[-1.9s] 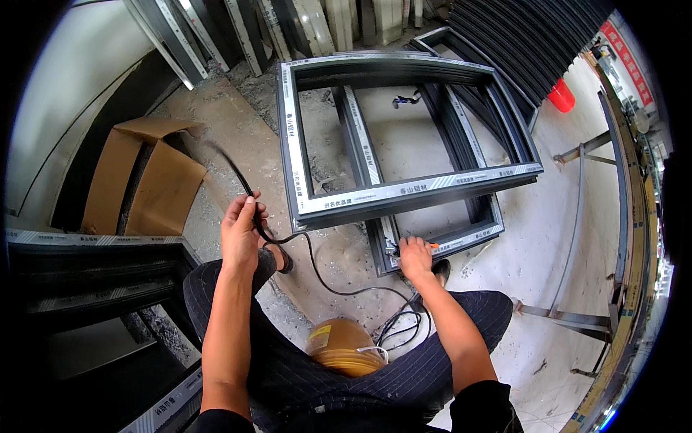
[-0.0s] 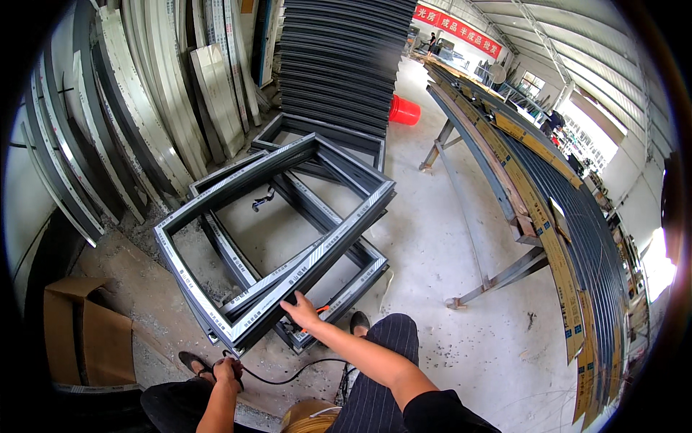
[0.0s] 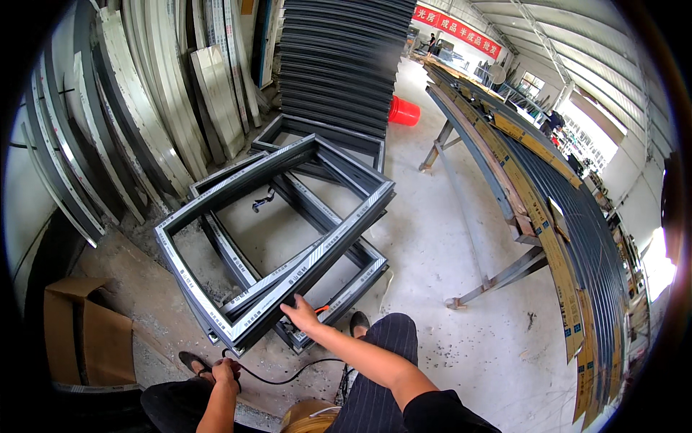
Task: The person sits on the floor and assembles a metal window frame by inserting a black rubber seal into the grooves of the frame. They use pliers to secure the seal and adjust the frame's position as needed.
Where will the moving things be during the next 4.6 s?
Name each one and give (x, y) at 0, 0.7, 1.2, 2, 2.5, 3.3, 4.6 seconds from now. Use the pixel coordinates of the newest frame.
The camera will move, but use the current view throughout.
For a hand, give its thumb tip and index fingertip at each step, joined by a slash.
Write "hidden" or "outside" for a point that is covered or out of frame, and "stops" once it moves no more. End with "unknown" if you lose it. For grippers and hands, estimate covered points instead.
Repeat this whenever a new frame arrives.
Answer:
dark metal window frame with white tape: (276, 233) (259, 247) stops
black rubber seal strip: (279, 382) (250, 366) (254, 365) (258, 370) stops
left hand: (226, 356)/(229, 359) (214, 348)/(217, 348) (227, 349)/(221, 345) (239, 351)/(230, 347) (238, 351)/(232, 350) (244, 355)/(245, 358) (222, 333)/(227, 337)
right hand: (282, 305)/(297, 295) (264, 377)/(267, 369) (271, 373)/(273, 374) (274, 379)/(278, 382) (276, 377)/(279, 379) (275, 381)/(280, 383) (279, 380)/(284, 378)

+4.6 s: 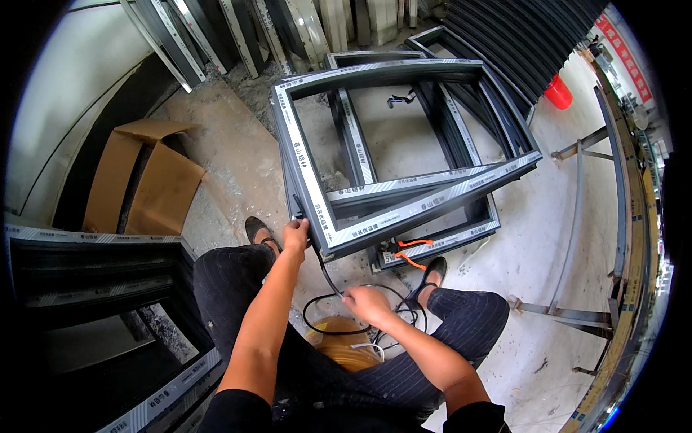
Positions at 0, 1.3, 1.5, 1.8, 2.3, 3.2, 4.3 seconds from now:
black rubber seal strip: (328, 277) (326, 277) (324, 272) (327, 273) (329, 278) (326, 279) (327, 263)
left hand: (306, 219)/(310, 224) (299, 244)/(302, 247) (293, 246)/(299, 248) (277, 216)/(284, 217) (283, 209)/(287, 215) (289, 218)/(293, 222) (300, 254)/(301, 257)
right hand: (345, 299)/(350, 298) (349, 295)/(354, 291) (347, 286)/(349, 276) (346, 287)/(350, 278) (343, 293)/(348, 286) (340, 293)/(344, 286) (348, 271)/(350, 263)

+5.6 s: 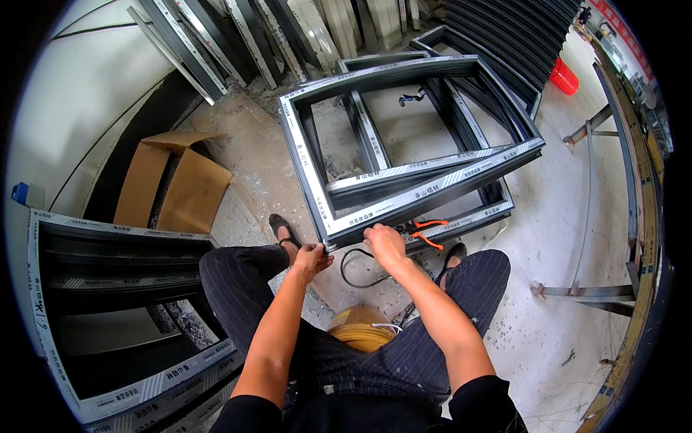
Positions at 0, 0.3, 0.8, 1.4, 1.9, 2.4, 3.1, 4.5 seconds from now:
dark metal window frame with white tape: (404, 145) (404, 145) (404, 145) (404, 145) (404, 145) (404, 145) (394, 145) (389, 142)
black rubber seal strip: (348, 242) (348, 244) (348, 243) (349, 246) (355, 252) (441, 208) (352, 204) (469, 218)
left hand: (321, 244)/(323, 249) (328, 249)/(328, 251) (331, 248)/(332, 250) (325, 249)/(330, 253) (331, 243)/(336, 244) (327, 243)/(336, 249) (259, 216)/(266, 219) (266, 203)/(274, 204)
right hand: (368, 241)/(371, 239) (365, 240)/(369, 239) (363, 239)/(367, 238) (364, 242)/(368, 241) (366, 263)/(370, 255) (496, 189)/(497, 188) (396, 182)/(401, 182) (481, 219)/(485, 218)

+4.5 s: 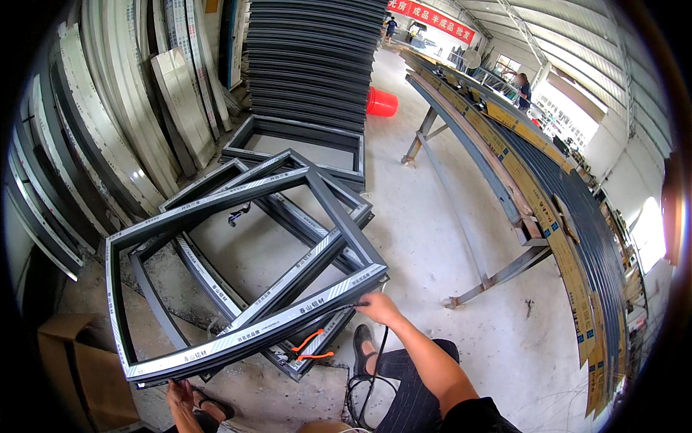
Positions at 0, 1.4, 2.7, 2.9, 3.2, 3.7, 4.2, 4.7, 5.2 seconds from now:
black rubber seal strip: (346, 310) (338, 308) (339, 312) (346, 307) (340, 309) (336, 314) (337, 317) (340, 310) (324, 306)
left hand: (167, 378)/(174, 376) (217, 365)/(220, 366) (148, 384)/(155, 390) (200, 380)/(206, 386) (237, 356)/(240, 358) (246, 351)/(250, 352) (268, 340)/(270, 338) (212, 363)/(216, 363) (206, 343)/(200, 346)
right hand: (356, 309)/(360, 304) (360, 298)/(364, 294) (359, 297)/(364, 292) (360, 297)/(366, 293) (360, 302)/(364, 298) (358, 308)/(363, 305) (359, 314)/(363, 310) (358, 307)/(361, 302) (344, 293)/(343, 281)

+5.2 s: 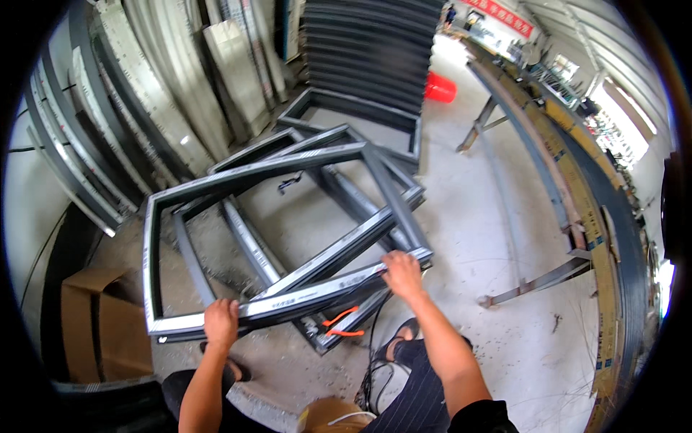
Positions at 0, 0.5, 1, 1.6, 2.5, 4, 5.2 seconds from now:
dark metal window frame with white tape: (281, 240) (284, 252) (265, 259) (274, 261) stops
black rubber seal strip: (362, 284) (329, 329) (289, 344) (401, 376) (386, 379) stops
left hand: (237, 306)/(230, 308) (208, 283)/(203, 298) (193, 310)/(198, 313) (237, 328)/(245, 328) (245, 335)/(248, 335) (335, 362)/(333, 364) (343, 367)/(341, 367)
right hand: (384, 273)/(385, 262) (365, 309)/(376, 305) (322, 343)/(329, 339) (419, 380)/(420, 371) (404, 381)/(405, 378) (409, 377)/(409, 372) (403, 378)/(406, 372)

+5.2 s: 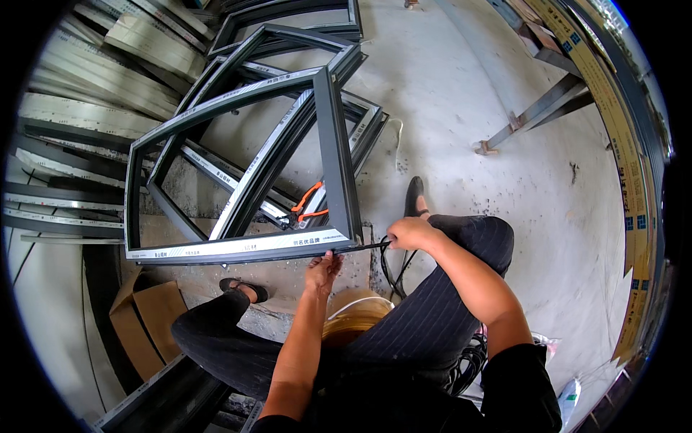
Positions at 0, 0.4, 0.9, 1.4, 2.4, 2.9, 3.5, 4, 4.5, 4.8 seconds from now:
dark metal window frame with white tape: (243, 173) (243, 173) (243, 173) (240, 183) (256, 159) (250, 161) (271, 159) (270, 130) (260, 139) (268, 139)
black rubber seal strip: (370, 247) (370, 246) (372, 245) (362, 255) (326, 299) (312, 306) (315, 319) (285, 292) (309, 305) (305, 307)
left hand: (329, 251)/(329, 253) (346, 247)/(342, 251) (289, 255)/(289, 258) (262, 259)/(278, 252) (241, 242)/(253, 240) (259, 261)/(270, 259) (266, 268)/(275, 269) (251, 255)/(265, 258) (293, 286)/(298, 287) (294, 290)/(299, 292)
right hand: (393, 249)/(396, 241) (392, 248)/(395, 240) (389, 240)/(392, 232) (329, 246)/(337, 223) (289, 273)/(309, 258) (279, 249)/(303, 237) (321, 244)/(339, 240) (294, 215)/(309, 213) (311, 215)/(324, 210) (315, 219)/(306, 198)

